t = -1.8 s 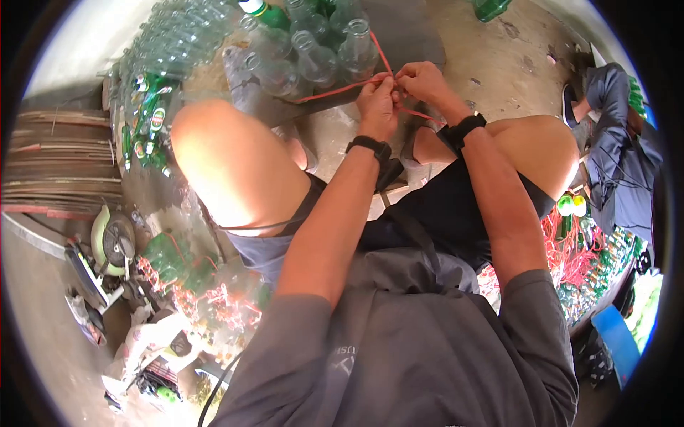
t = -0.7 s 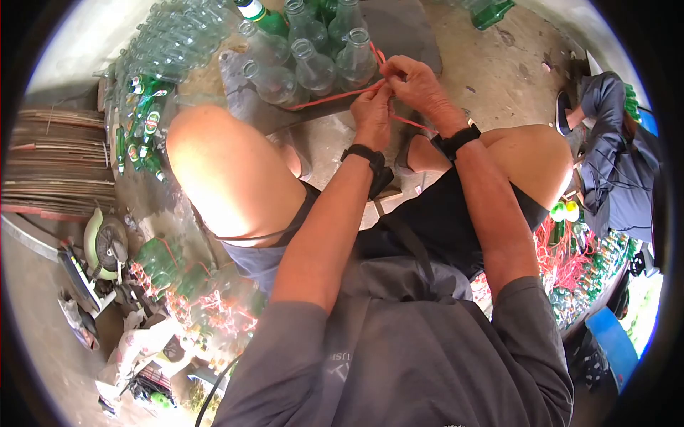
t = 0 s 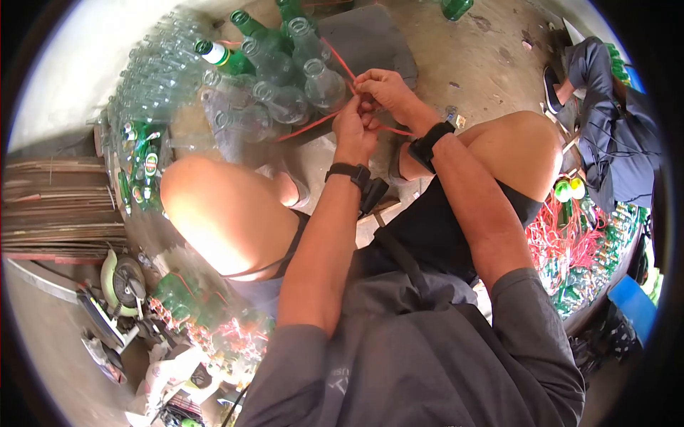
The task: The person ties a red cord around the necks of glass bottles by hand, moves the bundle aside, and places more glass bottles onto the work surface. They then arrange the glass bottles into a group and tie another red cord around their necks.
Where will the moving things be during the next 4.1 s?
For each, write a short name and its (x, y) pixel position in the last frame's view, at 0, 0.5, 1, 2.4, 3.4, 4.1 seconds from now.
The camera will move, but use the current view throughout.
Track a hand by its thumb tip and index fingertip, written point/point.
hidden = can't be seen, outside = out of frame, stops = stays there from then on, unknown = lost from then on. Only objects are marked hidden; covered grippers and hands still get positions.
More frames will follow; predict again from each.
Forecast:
red cord: (346, 77) (340, 79) (348, 90) (319, 119) stops
left hand: (357, 96)/(362, 94) (356, 96)/(360, 101) (355, 105)/(358, 107) (343, 113)/(341, 112) stops
right hand: (358, 83)/(354, 84) (365, 93)/(353, 93) (362, 98)/(360, 103) (357, 93)/(356, 93) (359, 92)/(350, 88) (351, 96)/(350, 97)

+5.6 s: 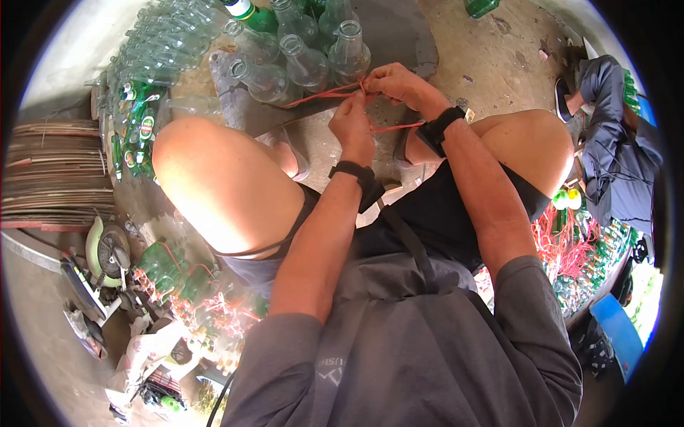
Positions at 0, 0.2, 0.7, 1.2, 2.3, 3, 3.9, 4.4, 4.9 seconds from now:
right hand: (364, 85)/(365, 91) (365, 85)/(367, 90) (365, 88)/(368, 91) (368, 89)/(366, 92) (372, 84)/(371, 88) (370, 83)/(368, 89) (367, 73)/(372, 81) stops

